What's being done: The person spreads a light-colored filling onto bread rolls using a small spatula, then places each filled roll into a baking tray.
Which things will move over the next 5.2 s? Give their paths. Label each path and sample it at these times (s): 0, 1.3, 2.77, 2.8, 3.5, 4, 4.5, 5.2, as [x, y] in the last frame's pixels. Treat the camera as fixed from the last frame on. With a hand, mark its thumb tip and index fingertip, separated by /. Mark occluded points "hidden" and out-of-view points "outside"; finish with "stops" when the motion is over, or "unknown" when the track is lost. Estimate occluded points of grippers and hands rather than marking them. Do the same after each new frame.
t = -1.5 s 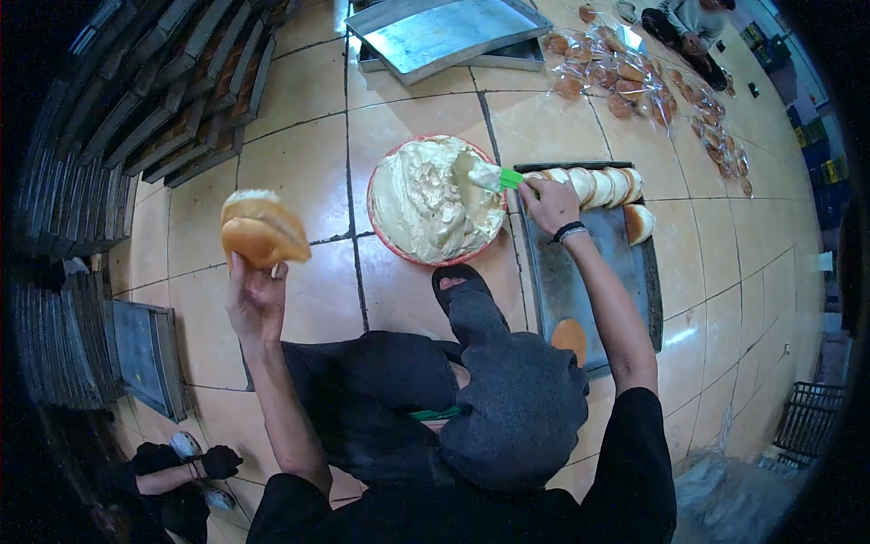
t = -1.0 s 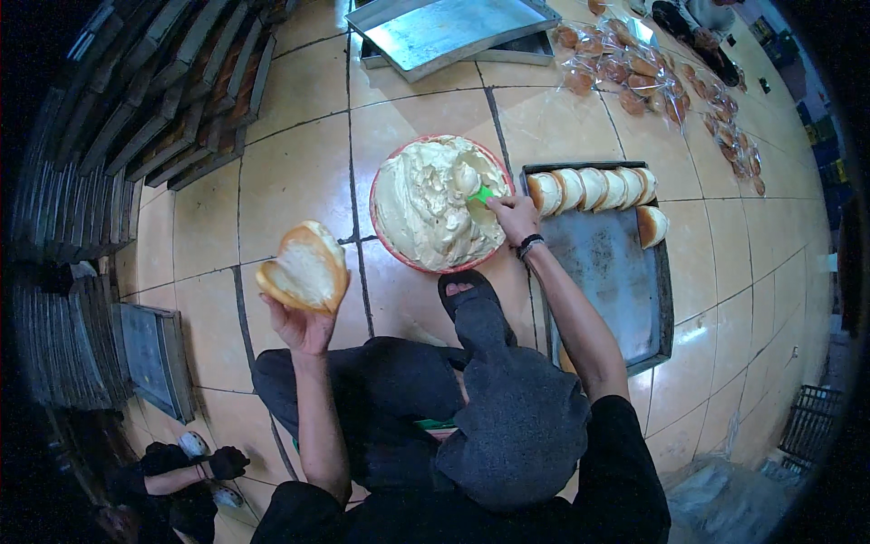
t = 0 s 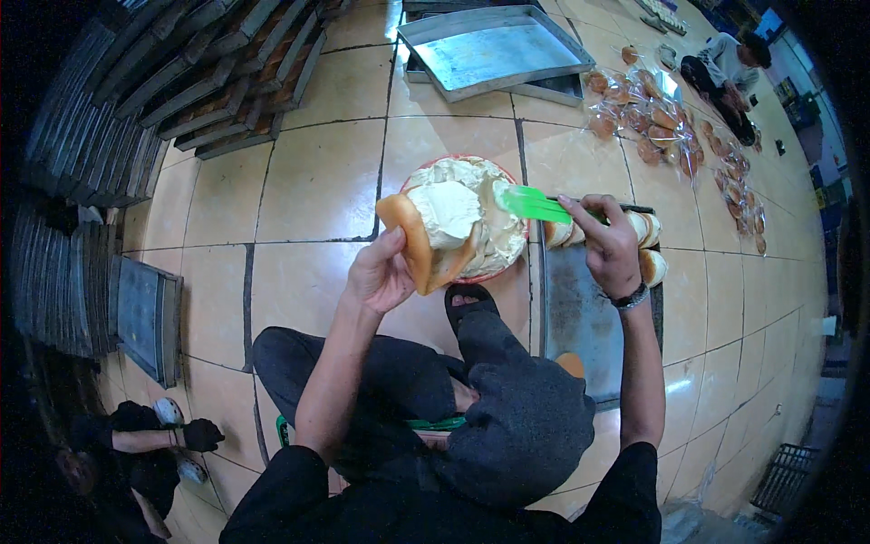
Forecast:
green spatula: [536, 205] [498, 264] [657, 282] [652, 280] [594, 342] [624, 215] [541, 191] [517, 262]
bread roll: [430, 237] [460, 249] [639, 269] stops
bread roll: [570, 366] [570, 366] [570, 366] [570, 366] [566, 373] [519, 225] [453, 255] [347, 253]
left hand: [389, 229]/[422, 208] [471, 275]/[454, 210] [412, 337]/[407, 297] [401, 339]/[395, 301] [480, 284]/[483, 282] [511, 209]/[504, 181] [396, 237]/[424, 217] [302, 272]/[332, 235]
right hand: [591, 232]/[564, 196] [517, 296]/[505, 274] [621, 277]/[638, 287] [620, 276]/[637, 286] [561, 374]/[580, 368] [575, 230]/[577, 221] [521, 239]/[496, 221] [525, 269]/[530, 271]

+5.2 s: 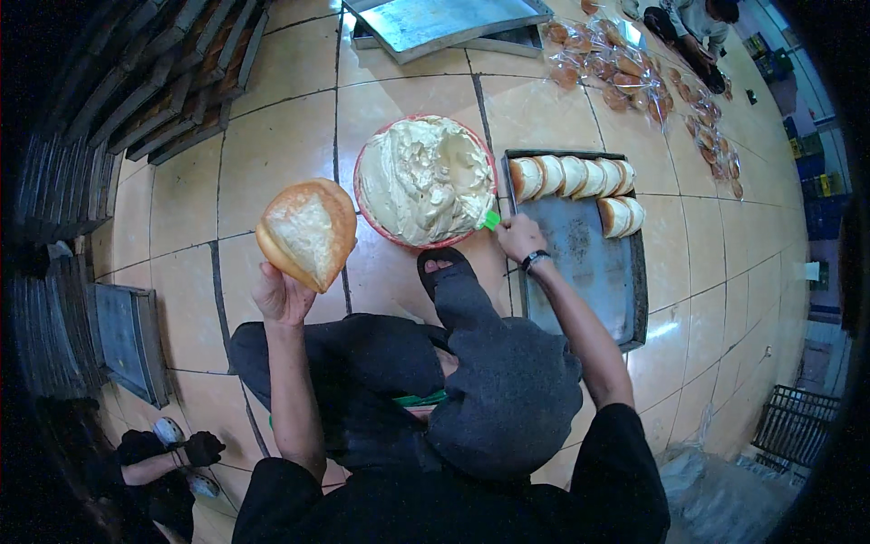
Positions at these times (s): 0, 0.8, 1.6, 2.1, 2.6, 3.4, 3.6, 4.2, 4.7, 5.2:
green spatula: [491, 219] [454, 179] [432, 234] [497, 241] [474, 220] [500, 213] [481, 236] [577, 225] [628, 241] [610, 242]
bread roll: [307, 234] [410, 221] [360, 172] [356, 195] [425, 187] [424, 226] [430, 208] [476, 198] [601, 225] [596, 218]
left hand: [262, 263]/[289, 217] [335, 225]/[384, 190] [339, 166]/[351, 149] [389, 231]/[353, 179] [422, 210]/[415, 152] [400, 207]/[422, 206] [409, 189]/[429, 188] [472, 203]/[470, 179] [455, 259]/[446, 218] [134, 201]/[126, 186]
right hand: [500, 225]/[505, 227] [513, 195]/[488, 165] [517, 241]/[466, 214] [516, 284]/[512, 255] [500, 263]/[481, 229] [536, 246]/[530, 215] [526, 258]/[513, 235] [534, 266]/[543, 247] [588, 234]/[608, 245] [580, 235]/[601, 237]

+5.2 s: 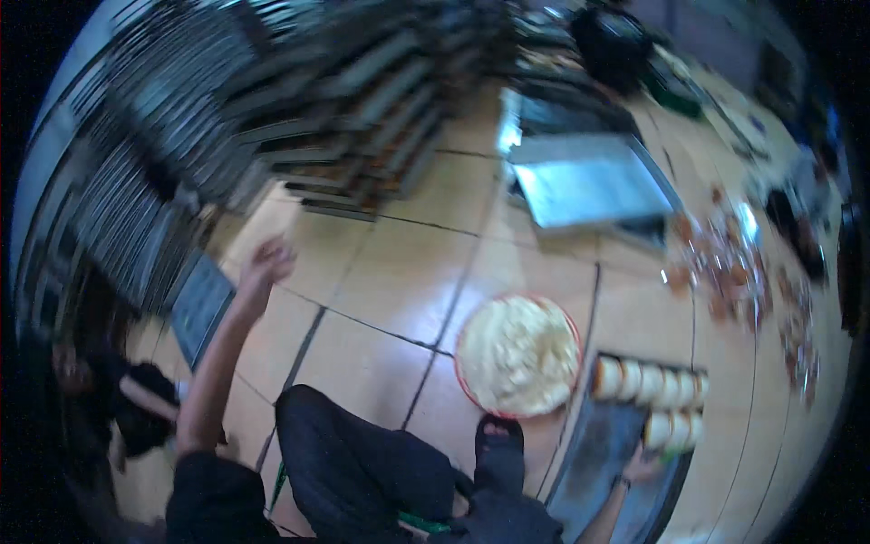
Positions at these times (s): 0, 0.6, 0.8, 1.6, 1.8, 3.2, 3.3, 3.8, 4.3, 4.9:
green spatula: [666, 454] hidden hidden [684, 487] [690, 470] [681, 489] [670, 475] [590, 359] [583, 349] [551, 399]
dark baking tray of plain rolls: hidden [301, 56] [305, 57] [228, 391] [234, 373] [347, 331] stops
bread roll: hidden hidden hidden [257, 444] [268, 383] [392, 309] [401, 292] [495, 383] [473, 398] [404, 360]
bread roll: hidden hidden hidden [178, 443] [194, 407] [394, 349] stops
bread roll: hidden hidden hidden [153, 361] [170, 366] [344, 370] stops
left hand: [283, 254]/[281, 236] [300, 33]/[281, 75] [275, 53]/[289, 61] [135, 449]/[142, 457] [166, 400]/[174, 399] [381, 303]/[380, 308] [396, 293]/[396, 291] [444, 426]/[455, 372] [423, 368]/[455, 360] [357, 362]/[391, 340]
right hand: [641, 442]/[661, 448] [653, 436]/[666, 447] [650, 436]/[662, 447] [655, 485]/[661, 495] [650, 492]/[655, 502] [655, 483]/[653, 500] [643, 472]/[640, 489] [524, 383]/[529, 367] [580, 387]/[567, 365] [555, 409]/[558, 409]

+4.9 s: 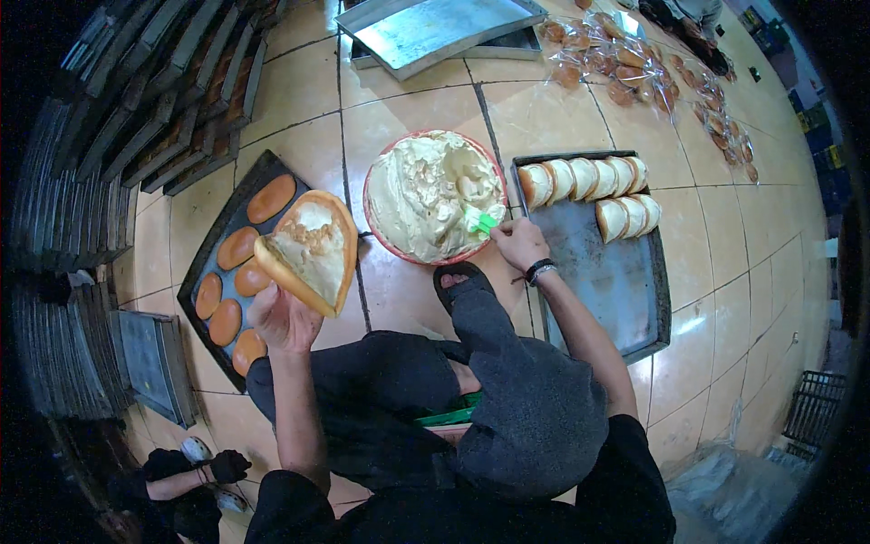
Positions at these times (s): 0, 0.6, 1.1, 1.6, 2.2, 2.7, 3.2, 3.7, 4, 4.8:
green spatula: [487, 224] [475, 205] [487, 198] [448, 265] [499, 233] [451, 247] [466, 246] [489, 205] [509, 255] [462, 240]
bread roll: [310, 253] [378, 256] [375, 227] [334, 205] [319, 229] [406, 270] [372, 241] [360, 229] [380, 242] [412, 265]
left hand: [264, 286]/[286, 241] [306, 265]/[344, 233] [333, 236]/[356, 203] [319, 213]/[317, 186] [333, 255]/[304, 219] [349, 258]/[387, 229] [411, 265]/[361, 202] [378, 232]/[361, 202] [360, 234]/[372, 216] [378, 246]/[402, 230]
right hand: [497, 231]/[500, 232] [492, 228]/[479, 209] [563, 219]/[522, 184] [528, 276]/[486, 252] [512, 240]/[516, 239] [521, 257]/[479, 236] [491, 270]/[471, 258] [518, 237]/[509, 212] [540, 283]/[530, 259] [518, 257]/[500, 232]

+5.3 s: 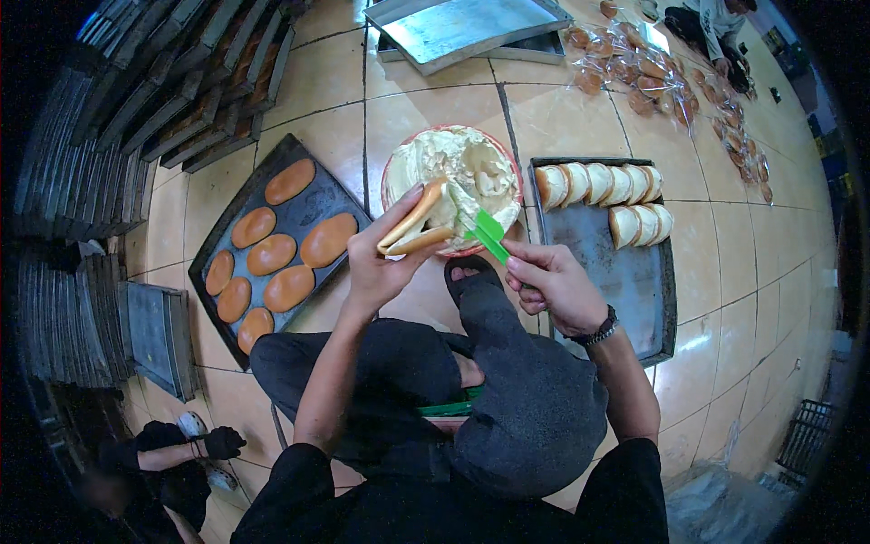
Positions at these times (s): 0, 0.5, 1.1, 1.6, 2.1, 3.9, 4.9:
green spatula: [489, 235] [518, 204] [533, 247] [637, 265] [623, 242] [664, 262] [482, 146]
bread roll: [421, 222] [405, 213] [489, 215] [585, 235] [595, 227] [604, 227] [604, 227]
bread roll: [328, 239] [328, 239] [328, 239] [328, 239] [328, 239] [326, 238] [284, 232]
left hand: [438, 245]/[415, 187] [398, 207]/[398, 189] [473, 194]/[496, 193] [583, 261]/[578, 231] [440, 305]/[435, 274] [312, 244]/[309, 251] [252, 210]/[236, 210]
right hand: [509, 263]/[493, 245] [538, 243]/[532, 221] [570, 270]/[565, 251] [582, 264]/[608, 270] [589, 244]/[606, 252] [670, 287]/[663, 298] [449, 197]/[469, 211]

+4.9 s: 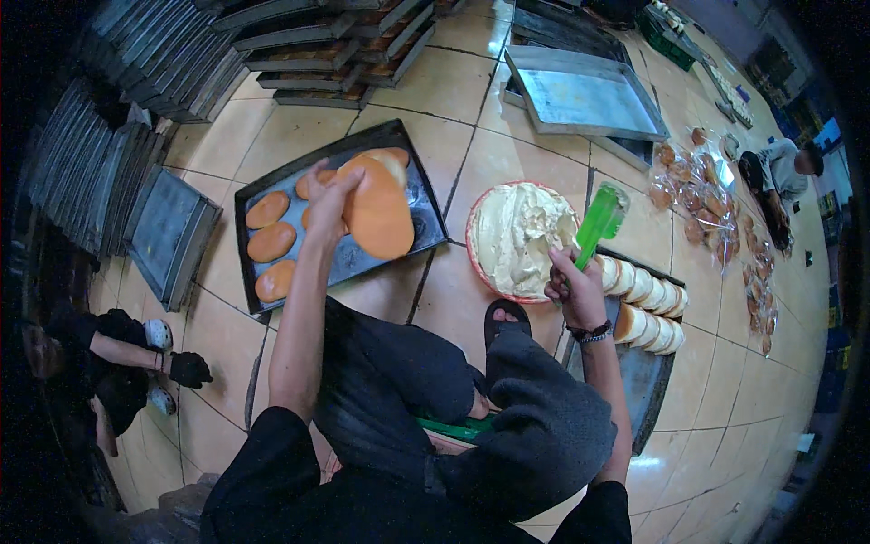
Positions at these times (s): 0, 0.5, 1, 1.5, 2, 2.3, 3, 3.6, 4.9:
green spatula: [597, 224] [631, 206] [661, 203] [591, 179] [515, 152] [608, 224] [564, 283] [552, 242] [588, 283]
bread roll: [377, 208] [528, 234] [549, 249] [478, 273] [426, 339] [432, 320] [446, 287] [457, 277] [452, 288]
left hand: [364, 172]/[340, 163] [478, 302]/[528, 301] [531, 240]/[528, 180] [383, 288]/[420, 264] [439, 363]/[458, 304] [405, 327]/[441, 265] [424, 300]/[430, 271] [411, 271]/[434, 257] [406, 277]/[431, 263]
right hand: [554, 250]/[564, 269] [572, 242]/[555, 241] [596, 233]/[595, 218] [557, 234]/[514, 220] [538, 212]/[524, 214] [626, 251]/[627, 244] [569, 297]/[574, 299] [552, 254]/[543, 253] [596, 300]/[597, 300]

